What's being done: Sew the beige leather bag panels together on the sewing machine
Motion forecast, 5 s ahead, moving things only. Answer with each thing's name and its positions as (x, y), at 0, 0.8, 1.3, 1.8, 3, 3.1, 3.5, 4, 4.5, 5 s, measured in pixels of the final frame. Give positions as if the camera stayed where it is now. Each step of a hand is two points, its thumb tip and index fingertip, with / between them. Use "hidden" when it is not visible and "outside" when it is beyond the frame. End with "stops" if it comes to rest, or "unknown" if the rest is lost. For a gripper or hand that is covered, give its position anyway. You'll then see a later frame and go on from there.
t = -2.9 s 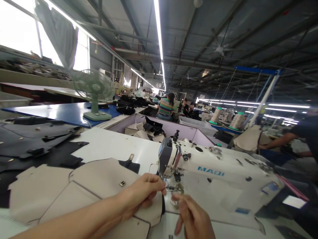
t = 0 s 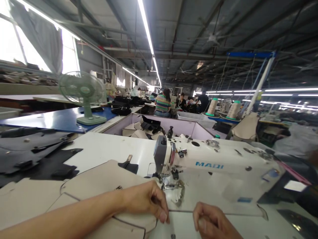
beige leather bag panel: (84, 196) (84, 196) (84, 196) (84, 196) (109, 182) (110, 184) (110, 186) (111, 184) stops
metal swing-away seam guide: (178, 194) (178, 194) (178, 194) (178, 194) (178, 194) (178, 194) (178, 194) (178, 194) (178, 194) (169, 184)
left hand: (168, 224)/(170, 222) (171, 202)/(169, 202) (183, 200)/(181, 199) (180, 205)/(181, 206) (159, 189)/(159, 196) (156, 181)/(158, 187) (155, 179)/(158, 182) stops
right hand: (196, 222)/(193, 231) (175, 190)/(162, 176) (178, 192)/(162, 178) (179, 193)/(165, 180) (163, 228)/(151, 208) (165, 230)/(151, 207) (168, 231)/(154, 206) (168, 231)/(154, 206) (167, 231)/(154, 206) (169, 192)/(167, 195)

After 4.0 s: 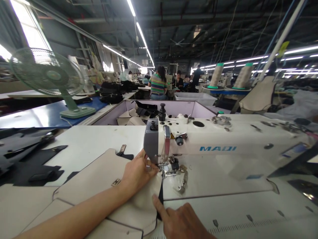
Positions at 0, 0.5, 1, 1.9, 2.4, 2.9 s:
metal swing-away seam guide: (182, 182) (182, 182) (170, 172) hidden hidden hidden
left hand: (154, 168)/(156, 170) (153, 168)/(154, 169) (155, 167)/(156, 168) (158, 171)/(158, 166) (160, 176)/(158, 172) (160, 181)/(163, 175)
right hand: (173, 219)/(155, 198) (171, 219)/(154, 198) (170, 181)/(168, 184) (167, 168)/(168, 169) (167, 171)/(168, 171) (169, 171)/(169, 173)

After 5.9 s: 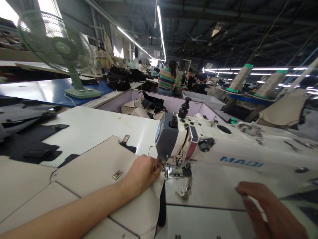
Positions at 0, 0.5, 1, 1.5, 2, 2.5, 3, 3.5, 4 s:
beige leather bag panel: (84, 186) (85, 184) (86, 184) (86, 185) (86, 185) (89, 182) (90, 183) (89, 180) (75, 190)
left hand: (158, 167)/(155, 176) (157, 167)/(156, 174) (158, 167)/(155, 173) (158, 167)/(156, 174) (160, 167)/(159, 173) (159, 167)/(158, 173) (162, 169)/(159, 175) (160, 169)/(159, 169) (158, 190)/(164, 183)
right hand: (234, 203)/(227, 192) (173, 168)/(174, 178) (176, 169)/(178, 180) (170, 170)/(169, 177) (168, 168)/(171, 175) (168, 168)/(170, 176) (169, 168)/(171, 176) (177, 170)/(181, 179) (216, 186)/(217, 190)

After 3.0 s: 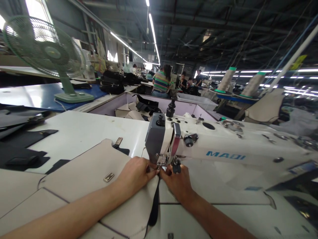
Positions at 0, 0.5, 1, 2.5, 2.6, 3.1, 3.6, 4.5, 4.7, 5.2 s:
beige leather bag panel: (79, 187) (79, 183) (63, 194) (73, 188) (73, 187) (73, 189) (72, 187) (79, 184) (79, 186) (35, 215)
left hand: (154, 169)/(152, 175) (152, 169)/(152, 169) (150, 190)/(156, 182) (156, 189)/(154, 184) (156, 189)/(154, 184) (156, 192)/(154, 185) (154, 196)/(151, 189) (149, 182)/(153, 183) (149, 182)/(152, 184) (151, 197)/(150, 188)
right hand: (162, 168)/(164, 176) (170, 169)/(174, 178) (204, 180)/(205, 184) (180, 168)/(178, 179) (182, 162)/(182, 174) (182, 158)/(182, 169) (171, 193)/(169, 196) (158, 209)/(155, 212) (158, 208)/(155, 212) (161, 223)/(158, 218)

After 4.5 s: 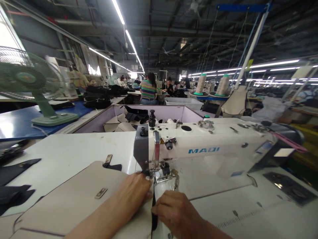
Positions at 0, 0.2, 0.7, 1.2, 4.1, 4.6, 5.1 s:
beige leather bag panel: (72, 209) (72, 210) outside outside hidden (109, 192) (111, 179)
metal swing-away seam guide: (175, 181) (175, 181) (175, 181) (175, 181) (170, 189) (163, 180) (163, 180)
left hand: (145, 190)/(149, 191) (144, 190)/(148, 192) (146, 203)/(145, 196) outside/(143, 234) unknown
right hand: (155, 213)/(153, 217) (154, 212)/(153, 217) (158, 225)/(154, 221) outside (174, 199)/(164, 194) (162, 205)/(152, 198) (162, 203)/(151, 192)

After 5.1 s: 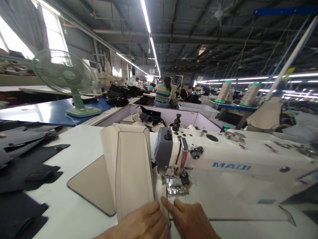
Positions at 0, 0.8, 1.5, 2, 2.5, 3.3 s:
beige leather bag panel: (127, 176) (132, 160) (125, 158) (132, 160) (134, 155) (134, 150)
left hand: (167, 226)/(163, 232) (161, 208)/(161, 209) (150, 201)/(152, 202) (159, 213)/(156, 215) (158, 201)/(155, 201) (159, 190)/(156, 192)
right hand: (174, 214)/(163, 199) (166, 202)/(168, 207) (168, 203)/(166, 212) (174, 213)/(165, 201) (168, 200)/(163, 190) (169, 200)/(163, 189)

